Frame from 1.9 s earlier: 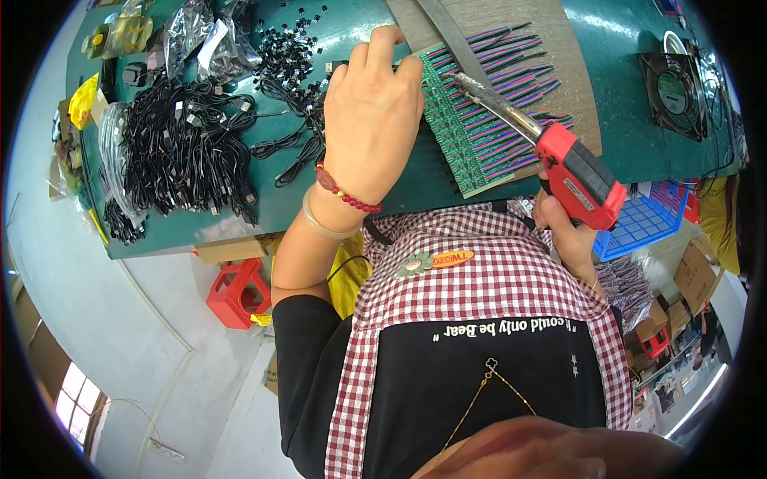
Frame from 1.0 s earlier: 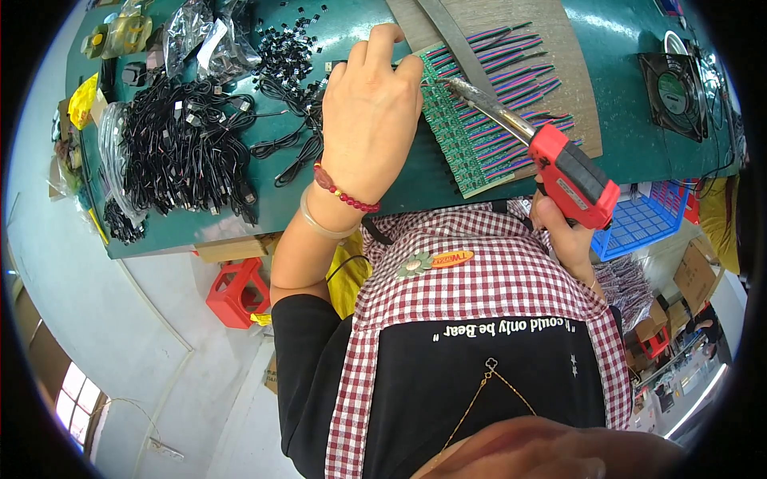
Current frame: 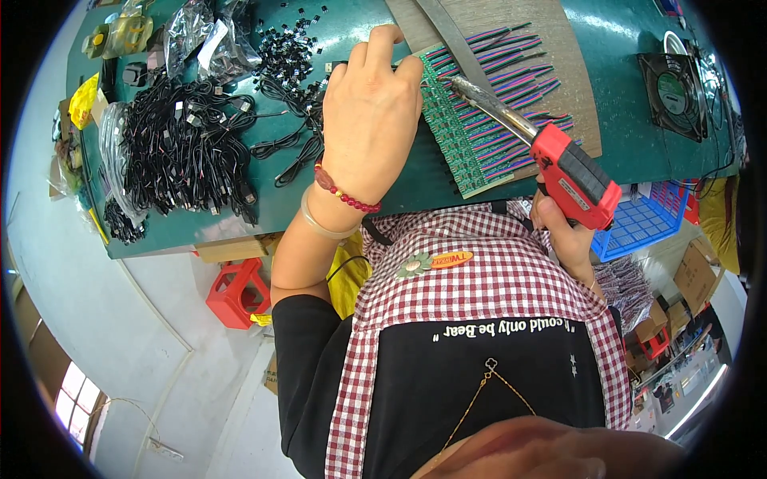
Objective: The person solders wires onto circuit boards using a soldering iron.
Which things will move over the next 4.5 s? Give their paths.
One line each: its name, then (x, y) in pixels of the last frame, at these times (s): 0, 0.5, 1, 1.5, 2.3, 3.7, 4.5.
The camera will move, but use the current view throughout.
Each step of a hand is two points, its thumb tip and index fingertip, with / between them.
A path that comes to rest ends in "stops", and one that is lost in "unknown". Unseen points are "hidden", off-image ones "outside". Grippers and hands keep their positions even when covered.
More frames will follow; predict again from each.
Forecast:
red soldering gun: (570, 171) (572, 172) (582, 170) (595, 165) (609, 159) (591, 111) (588, 92)
black coiled USB cable: hidden hidden hidden (322, 155) (333, 145) (435, 161) (446, 164)
black coiled USB cable: hidden hidden hidden (349, 134) (368, 131) stops
black coiled USB cable: (300, 162) (300, 162) (319, 161) (343, 160) (339, 185) stops
right hand: (536, 204)/(540, 189) (537, 204)/(541, 185) (544, 202)/(550, 173) (559, 190)/(560, 166) (574, 187)/(567, 160) (518, 151)/(517, 143) (526, 139)/(530, 116)

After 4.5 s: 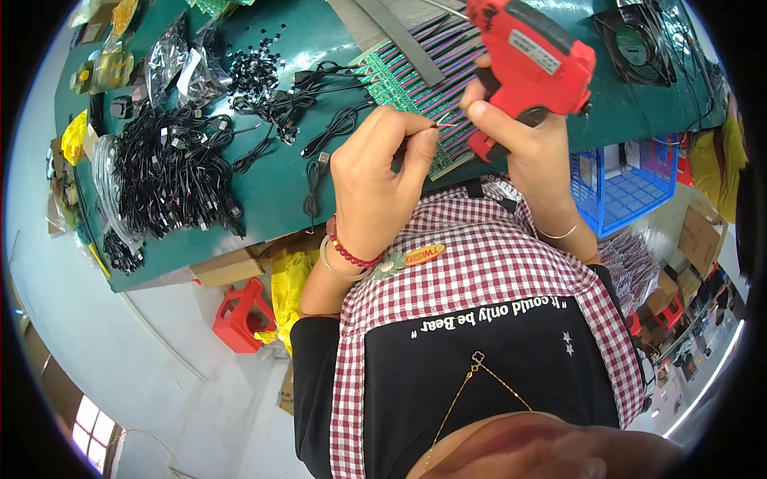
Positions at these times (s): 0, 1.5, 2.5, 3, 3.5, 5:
red soldering gun: (530, 50) (581, 66) (539, 141) (543, 143) stops
black coiled USB cable: (404, 146) (383, 145) (365, 101) (365, 101) (366, 100) hidden
left hand: (433, 133)/(424, 131) (401, 128)/(397, 130) (368, 94)/(367, 94) unknown
right hand: (477, 108)/(477, 86) (523, 110)/(529, 73) (513, 177)/(511, 156) (513, 182)/(515, 157) stops

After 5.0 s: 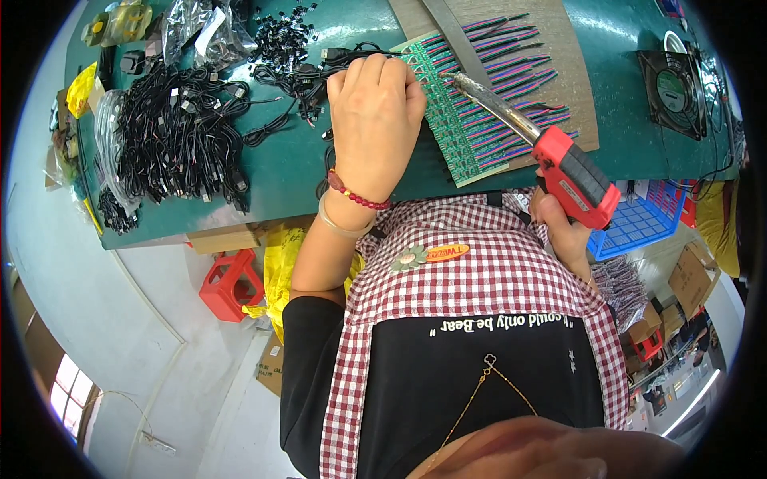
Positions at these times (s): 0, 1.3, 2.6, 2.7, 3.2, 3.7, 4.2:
red soldering gun: (572, 172) (602, 168) (583, 129) (579, 131) (571, 119) (591, 98) (576, 168)
black coiled USB cable: hidden (371, 141) (451, 172) (457, 181) (494, 194) (439, 165) (392, 80)
right hand: (536, 202)/(543, 176) (567, 190)/(564, 160) (514, 167)/(516, 142) (510, 168)/(512, 145) (513, 172)/(515, 138) (532, 141)/(543, 100) (547, 193)/(547, 166)

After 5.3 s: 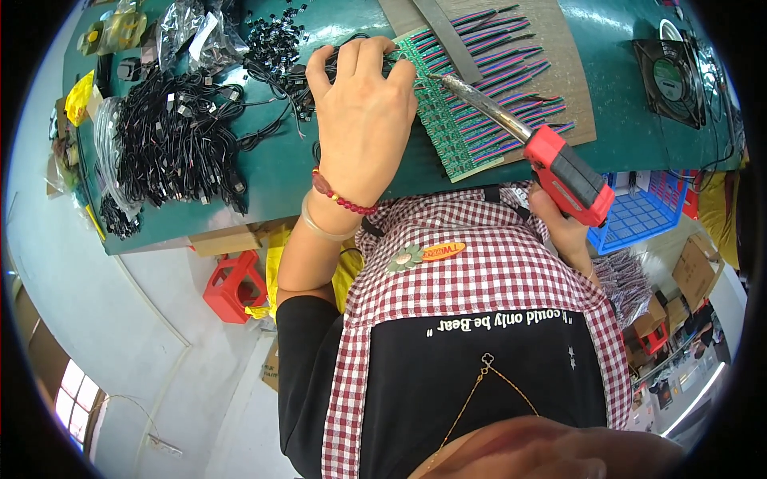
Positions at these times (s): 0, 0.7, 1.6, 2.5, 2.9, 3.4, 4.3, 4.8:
black coiled USB cable: (336, 66) (335, 66) (343, 54) stops

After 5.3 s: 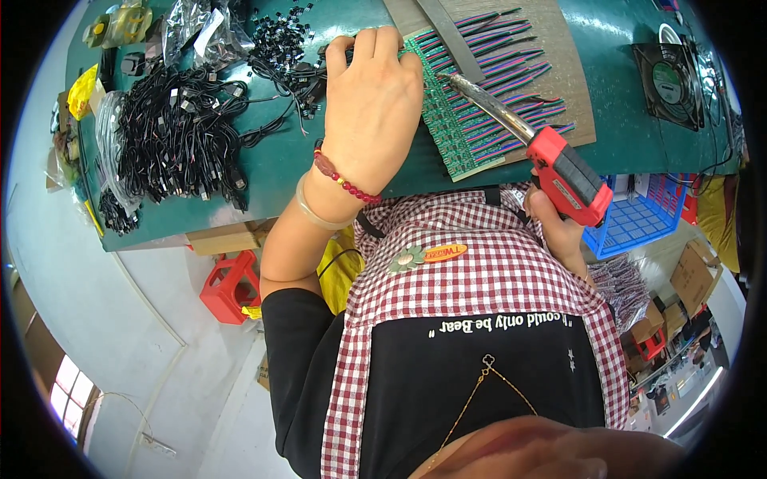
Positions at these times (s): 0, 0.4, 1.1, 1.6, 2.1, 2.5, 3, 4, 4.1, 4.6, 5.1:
red soldering gun: (563, 171) (571, 174) (595, 161) (605, 163) (590, 135) (577, 139) (576, 124) (615, 143) (604, 157) (566, 172) (571, 179)
black coiled USB cable: (351, 54) (351, 53) (371, 92) (371, 92) (371, 92) (371, 92) (371, 92) hidden hidden hidden hidden
black coiled USB cable: hidden hidden (324, 145) (354, 122) (417, 216) (450, 179) (448, 167) (403, 132) (382, 92) (387, 83) (387, 83)
left hand: (403, 81)/(402, 71) (402, 79)/(400, 70) (333, 151)/(317, 134) (356, 136)/(343, 122) (435, 147)/(427, 138) (480, 181)/(476, 177) (481, 167)/(475, 168) (418, 119)/(416, 119) (409, 108)/(407, 108) (411, 100)/(407, 98) (412, 98)/(407, 98)
right hand: (529, 198)/(534, 182) (532, 199)/(535, 186) (556, 181)/(554, 147) (568, 186)/(561, 154) (508, 174)/(527, 116) (504, 168)/(515, 128) (505, 168)/(518, 114) (574, 161)/(568, 129) (573, 184)/(563, 150) (533, 202)/(536, 180) (535, 207)/(541, 185)

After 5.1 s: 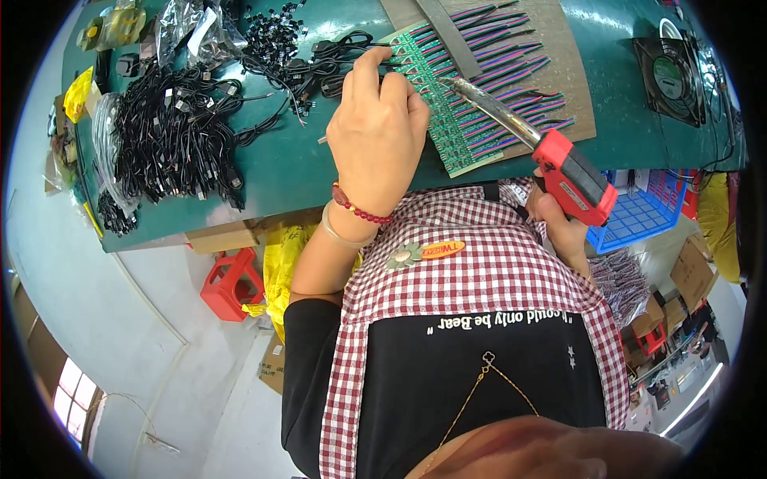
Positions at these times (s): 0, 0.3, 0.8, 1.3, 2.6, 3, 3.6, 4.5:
red soldering gun: (570, 174) (571, 175) (567, 176) (566, 179) (571, 187) (569, 185) (575, 183) (607, 170)
black coiled USB cable: (382, 78) (383, 78) (385, 74) (325, 117) (325, 116) (325, 114) (382, 73) (372, 113)
left hand: (408, 93)/(403, 93) (407, 95)/(400, 94) (408, 93)/(403, 91) (408, 92)/(403, 87) (408, 93)/(404, 82) (409, 92)/(404, 81) (400, 98)/(396, 90) (276, 131)/(270, 122)
right hand: (534, 202)/(540, 180) (535, 203)/(538, 185) (533, 206)/(538, 182) (531, 209)/(536, 182) (532, 211)/(539, 189) (535, 208)/(540, 181) (536, 207)/(541, 185) (572, 189)/(567, 158)

